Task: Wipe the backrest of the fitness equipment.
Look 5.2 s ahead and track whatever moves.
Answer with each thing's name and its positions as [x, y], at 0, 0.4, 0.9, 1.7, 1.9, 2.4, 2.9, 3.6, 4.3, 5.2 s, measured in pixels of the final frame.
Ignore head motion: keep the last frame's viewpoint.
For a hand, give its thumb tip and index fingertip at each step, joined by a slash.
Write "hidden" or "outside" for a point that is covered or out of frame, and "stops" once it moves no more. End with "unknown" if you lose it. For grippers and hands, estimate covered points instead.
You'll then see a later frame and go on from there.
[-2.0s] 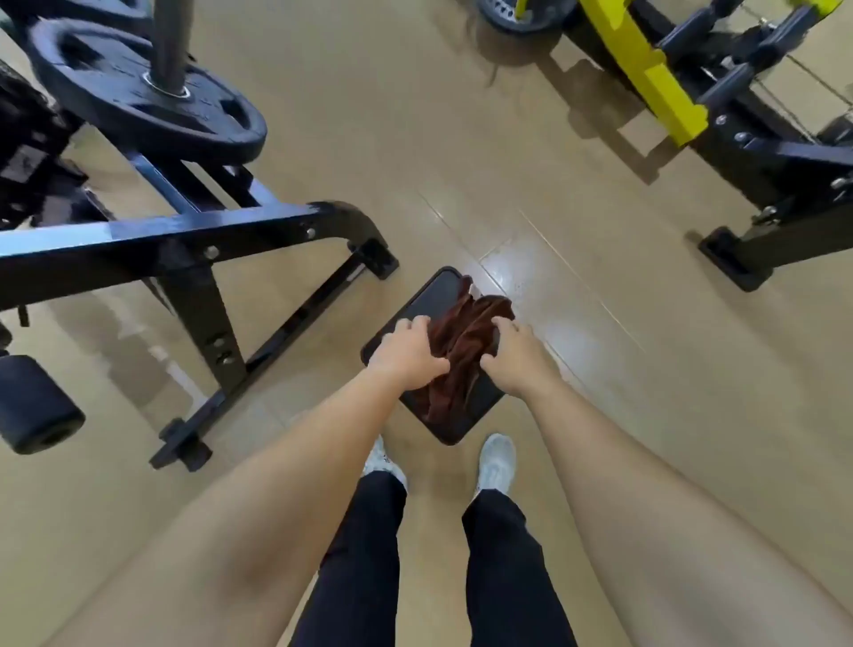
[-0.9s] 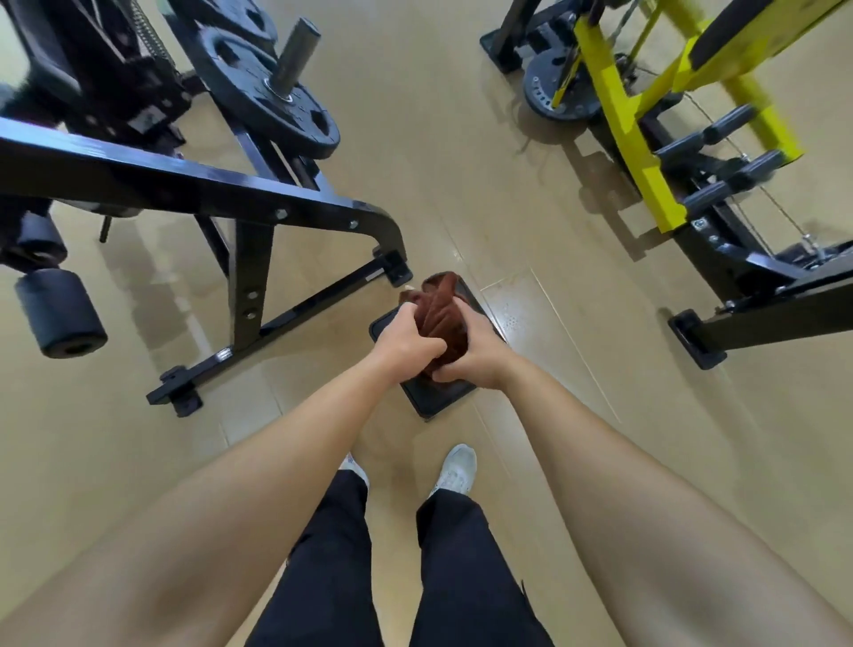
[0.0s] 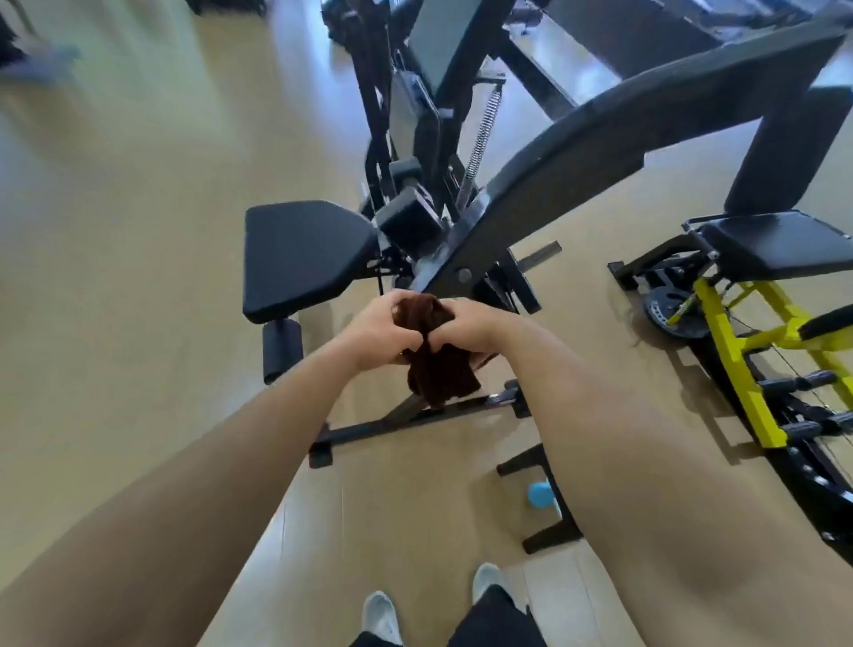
brown towel: [435, 350] [326, 234] [343, 86] [383, 17] outside outside outside outside outside [443, 43]
left hand: [415, 345]/[425, 301] [319, 231]/[321, 197] [341, 86]/[329, 65] [375, 5]/[379, 0] outside outside outside outside outside [447, 44]/[442, 29]
right hand: [432, 344]/[417, 323] [328, 225]/[326, 214] [354, 82]/[357, 72] [431, 7]/[446, 1] outside outside outside outside outside outside

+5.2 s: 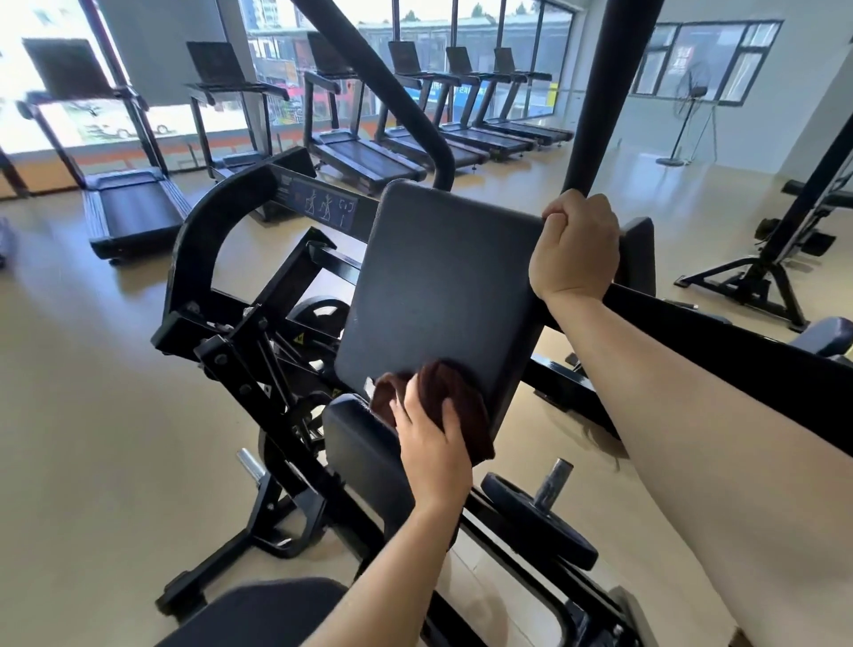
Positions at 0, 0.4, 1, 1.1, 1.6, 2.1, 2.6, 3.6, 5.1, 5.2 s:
brown towel: [441, 404] [404, 343] [415, 397] [394, 368] [386, 230] [454, 209] [553, 248] [504, 345] [374, 218] [367, 250]
left hand: [444, 400]/[416, 375] [408, 334]/[390, 308] [412, 389]/[389, 366] [390, 357]/[369, 340] [376, 200]/[366, 203] [458, 185]/[453, 168] [574, 236]/[574, 208] [521, 358]/[513, 311] [378, 186]/[377, 188] [365, 225]/[368, 224]
right hand: [570, 215]/[551, 219] [478, 280]/[474, 259] [473, 277]/[473, 258] [477, 273]/[475, 257] [476, 272]/[474, 255] [480, 270]/[475, 238] [623, 248]/[624, 231] [579, 234]/[562, 219] [442, 206]/[478, 207] [442, 206]/[477, 209]

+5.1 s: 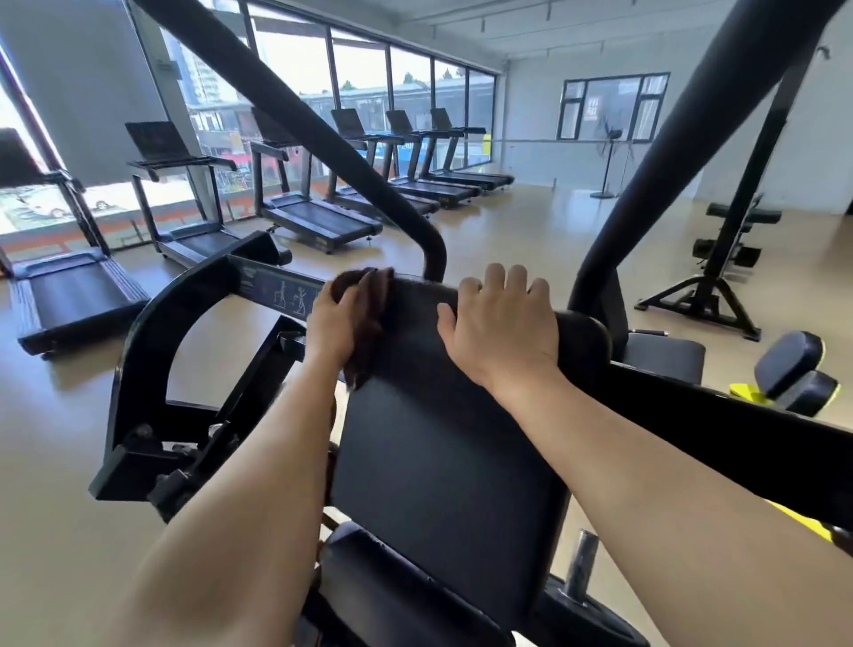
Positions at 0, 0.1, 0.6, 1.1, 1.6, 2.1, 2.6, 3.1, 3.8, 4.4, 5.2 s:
brown towel: [363, 317] [357, 353] [350, 470] [353, 460] [399, 539] [514, 606] [608, 567] [568, 377] [486, 327] [593, 393] outside
left hand: [364, 284]/[362, 283] [353, 327]/[355, 322] [330, 440]/[327, 429] [333, 441]/[325, 431] [376, 541]/[352, 545] [493, 605]/[468, 623] [618, 571]/[598, 560] [506, 417]/[502, 370] [471, 470]/[457, 416] [511, 486]/[500, 429] outside
right hand: [449, 307]/[486, 299] [448, 306]/[485, 302] [447, 303]/[486, 299] [446, 303]/[489, 300] [448, 302]/[487, 285] [588, 524]/[584, 498] [603, 527]/[564, 510] [533, 408]/[576, 344] [472, 375]/[463, 307] [560, 420]/[605, 362] outside

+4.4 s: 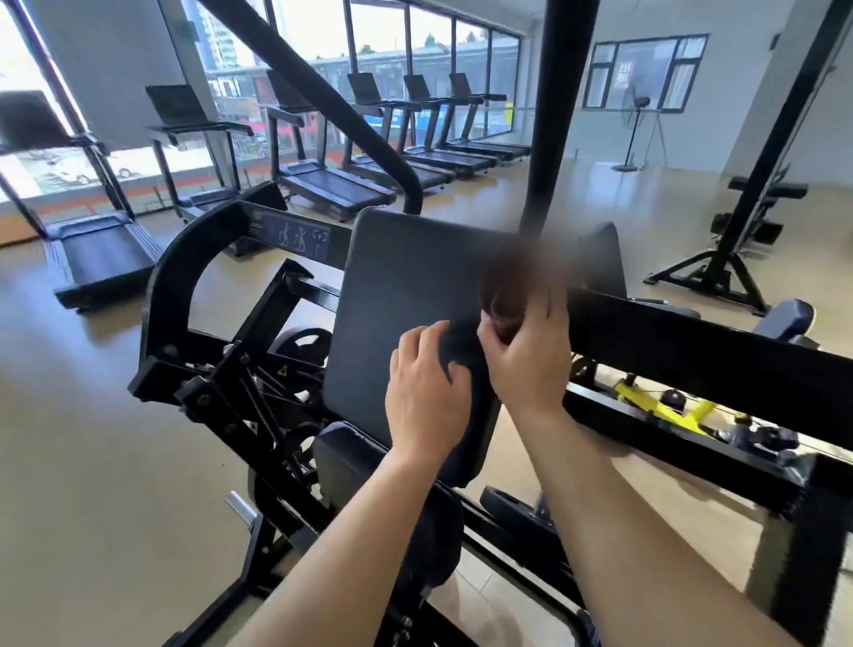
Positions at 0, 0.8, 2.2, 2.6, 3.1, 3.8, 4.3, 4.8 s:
brown towel: [517, 291] [432, 525] [325, 461] [366, 526] [305, 448] [321, 442] [376, 453] [381, 474]
left hand: [450, 362]/[445, 321] [376, 569]/[386, 543] [325, 529]/[335, 508] [381, 590]/[382, 567] [306, 499]/[311, 480] [309, 482]/[311, 469] [355, 473]/[364, 459] [348, 488]/[359, 478]
right hand: [491, 312]/[528, 265] [407, 550]/[446, 506] [320, 484]/[315, 465] [375, 568]/[364, 533] [302, 479]/[302, 459] [328, 465]/[323, 451] [374, 497]/[375, 458] [367, 503]/[376, 465]

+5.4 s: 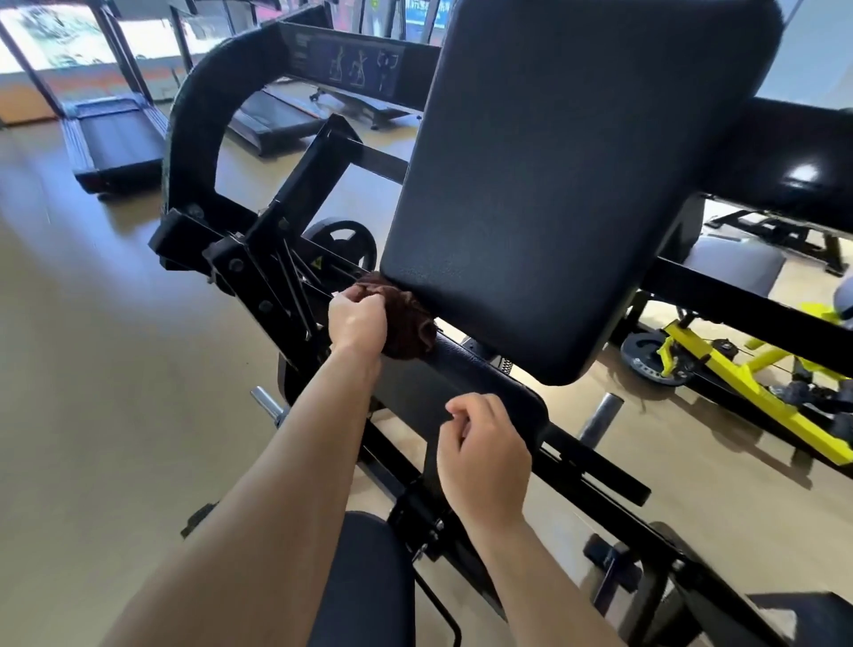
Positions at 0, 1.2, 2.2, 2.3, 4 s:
brown towel: [396, 317] [575, 460] [527, 467] [537, 446] [454, 483]
left hand: [388, 304]/[389, 288] [541, 480]/[572, 463] [455, 464]/[473, 457] [453, 455]/[471, 450] [433, 472]/[436, 460]
right hand: [459, 419]/[446, 408] [587, 444]/[594, 423] [547, 449]/[565, 433] [552, 429]/[576, 419] [536, 501]/[549, 479]

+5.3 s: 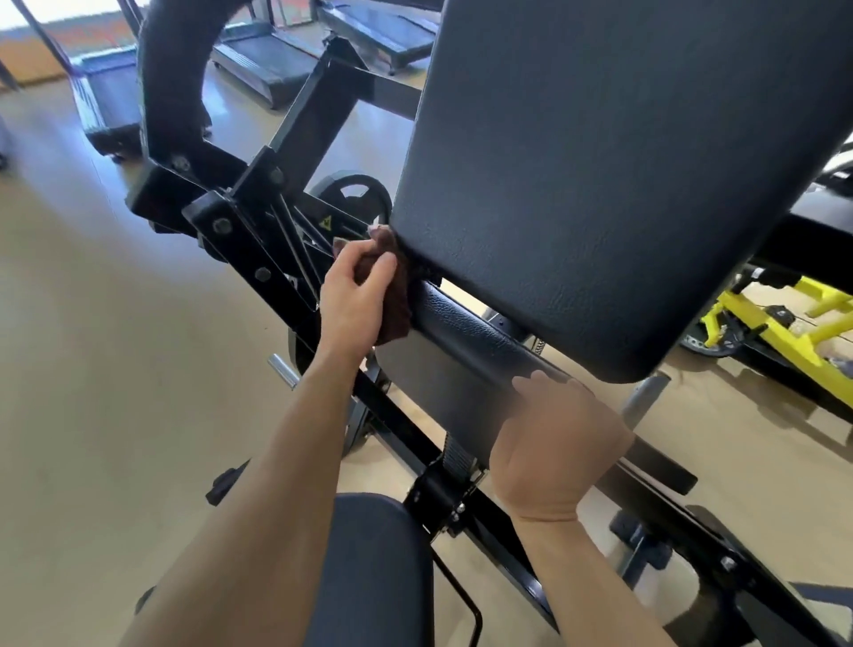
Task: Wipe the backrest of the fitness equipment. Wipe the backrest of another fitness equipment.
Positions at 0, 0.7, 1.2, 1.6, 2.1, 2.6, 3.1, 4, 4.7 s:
brown towel: [382, 283] [553, 396] [512, 581] outside hidden hidden hidden outside outside
left hand: [387, 255]/[391, 250] [607, 438]/[607, 412] [520, 560]/[528, 545] [482, 617]/[532, 636] unknown
right hand: [541, 403]/[526, 368] [624, 535]/[638, 517] [589, 587]/[571, 555] [559, 602]/[496, 551] unknown

